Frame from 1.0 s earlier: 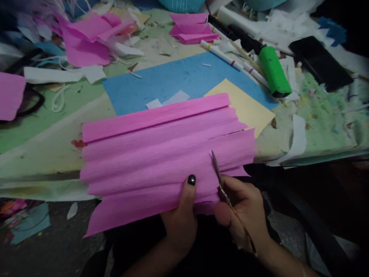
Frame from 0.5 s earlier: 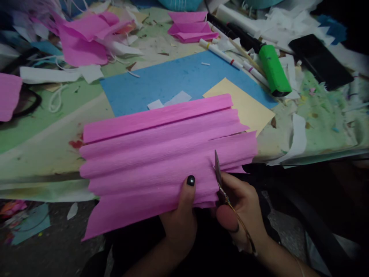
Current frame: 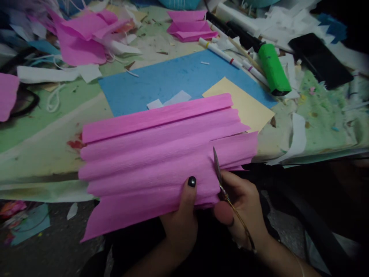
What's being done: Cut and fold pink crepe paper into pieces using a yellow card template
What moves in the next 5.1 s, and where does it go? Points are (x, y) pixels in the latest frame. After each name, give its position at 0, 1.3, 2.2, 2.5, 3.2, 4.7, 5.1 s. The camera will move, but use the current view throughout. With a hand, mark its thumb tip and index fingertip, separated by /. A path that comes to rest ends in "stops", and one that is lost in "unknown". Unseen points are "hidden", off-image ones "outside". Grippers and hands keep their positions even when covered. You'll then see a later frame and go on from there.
large pink crepe paper sheet: (161, 164) (164, 165) (166, 166) (166, 166) (167, 166) hidden (169, 163)
gold-handled scissors: (223, 192) (225, 190) (226, 188) (225, 188) (226, 185) (225, 179) (224, 177)
left hand: (190, 178)/(173, 165) (190, 178)/(173, 168) (192, 181)/(174, 168) (194, 180)/(176, 168) (197, 184)/(184, 176) unknown
right hand: (213, 215)/(212, 199) (215, 211)/(211, 195) (214, 208)/(214, 197) (214, 205)/(212, 195) (217, 204)/(210, 191) (205, 187)/(210, 189) (210, 190)/(210, 185)

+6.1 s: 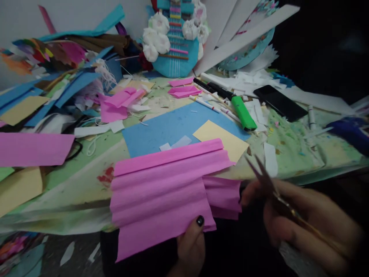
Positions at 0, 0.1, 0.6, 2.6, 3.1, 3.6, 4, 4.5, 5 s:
large pink crepe paper sheet: (164, 197) (166, 196) (161, 194) (169, 117) (168, 113) (167, 108) stops
gold-handled scissors: hidden hidden (189, 137) (214, 93) (208, 82) (202, 70) stops
cut pink crepe paper rectangle: (223, 197) (227, 203) (230, 197) (176, 187) (180, 113) (182, 102) (182, 96) (178, 102) (205, 114)
yellow card template: (224, 138) (224, 138) (224, 138) (224, 138) (224, 138) (220, 122) (215, 100) (192, 101) (193, 100)
left hand: (197, 213)/(193, 198) (203, 216)/(194, 200) (219, 216)/(201, 197) (168, 182)/(182, 161) (168, 110)/(184, 99) (175, 109)/(167, 89) (180, 109)/(167, 86) (185, 120)/(182, 92) (189, 117)/(188, 117)
right hand: (251, 214)/(242, 192) (239, 184)/(237, 166) (188, 143)/(185, 142) (202, 108)/(202, 100) unknown

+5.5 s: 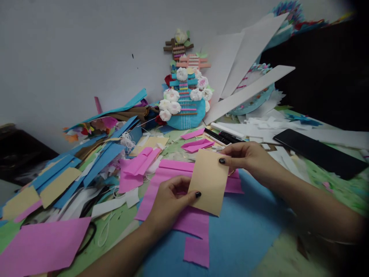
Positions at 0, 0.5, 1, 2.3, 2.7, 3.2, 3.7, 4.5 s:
large pink crepe paper sheet: (167, 174) (167, 174) (167, 174) (192, 183) (162, 197) stops
yellow card template: (208, 182) (208, 182) (208, 182) hidden (190, 198) (187, 216) (188, 213) (181, 201)
small pink crepe paper scrap: (197, 252) (197, 252) (197, 252) (197, 252) (200, 259) outside outside hidden
left hand: (202, 193)/(199, 186) (201, 192)/(199, 185) (201, 192)/(199, 185) (198, 212)/(201, 210) outside outside outside (165, 250)/(172, 232)

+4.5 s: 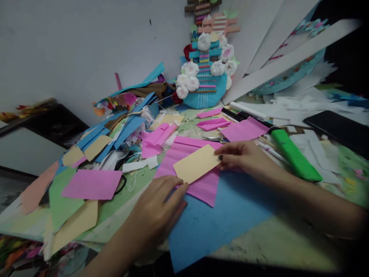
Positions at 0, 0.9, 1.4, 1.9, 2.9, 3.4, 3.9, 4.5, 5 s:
yellow card template: (197, 164) (196, 177) (193, 180) (193, 185) (194, 190) stops
left hand: (181, 199)/(187, 188) (183, 197)/(198, 187) (183, 199)/(198, 192) (182, 207)/(197, 197) (208, 246)/(202, 202) (219, 255)/(202, 205) (215, 253)/(202, 205) (212, 251)/(203, 207) (212, 248)/(201, 207)
right hand: (221, 159)/(216, 154) (217, 173)/(210, 167) (222, 174)/(209, 169) (220, 175)/(211, 172) (219, 176)/(213, 172) (216, 174)/(212, 172) (216, 178)/(212, 172) (216, 181)/(213, 171) (215, 181)/(212, 171)

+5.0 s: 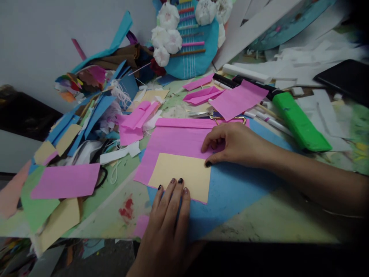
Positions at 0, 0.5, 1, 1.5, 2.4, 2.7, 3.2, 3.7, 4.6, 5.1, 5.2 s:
large pink crepe paper sheet: (178, 142) (178, 142) (178, 142) (178, 142) (178, 149) (192, 155) (199, 162) stops
yellow card template: (180, 176) (181, 177) (181, 176) (181, 178) (176, 177) (177, 180) (178, 188) (179, 184) (180, 180) stops
green and black utility knife: (296, 120) (296, 120) (296, 120) (296, 120) (296, 120) (296, 120) (296, 120) (290, 104) (233, 108) (199, 111) (192, 111)
left hand: (204, 230)/(190, 192) (204, 232)/(190, 194) (215, 244)/(193, 183) (233, 240)/(198, 176) (211, 196)/(201, 170) (201, 210)/(204, 181) (197, 208)/(205, 196) (193, 188)/(199, 175) (189, 187)/(193, 173) (191, 187)/(195, 172) (192, 187)/(195, 171)
right hand: (206, 162)/(202, 151) (207, 163)/(203, 152) (207, 145)/(203, 147) (217, 125)/(212, 121) unknown

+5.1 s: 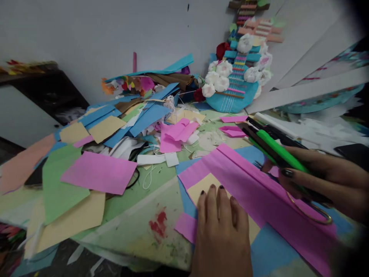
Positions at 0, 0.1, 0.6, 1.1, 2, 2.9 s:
green and black utility knife: (262, 149) (255, 148) (214, 148) (212, 152) (212, 152) (226, 146)
left hand: (232, 218)/(234, 202) (233, 218)/(234, 201) (249, 221)/(236, 194) (246, 219)/(229, 192) (231, 213)/(227, 192) (231, 213)/(225, 188)

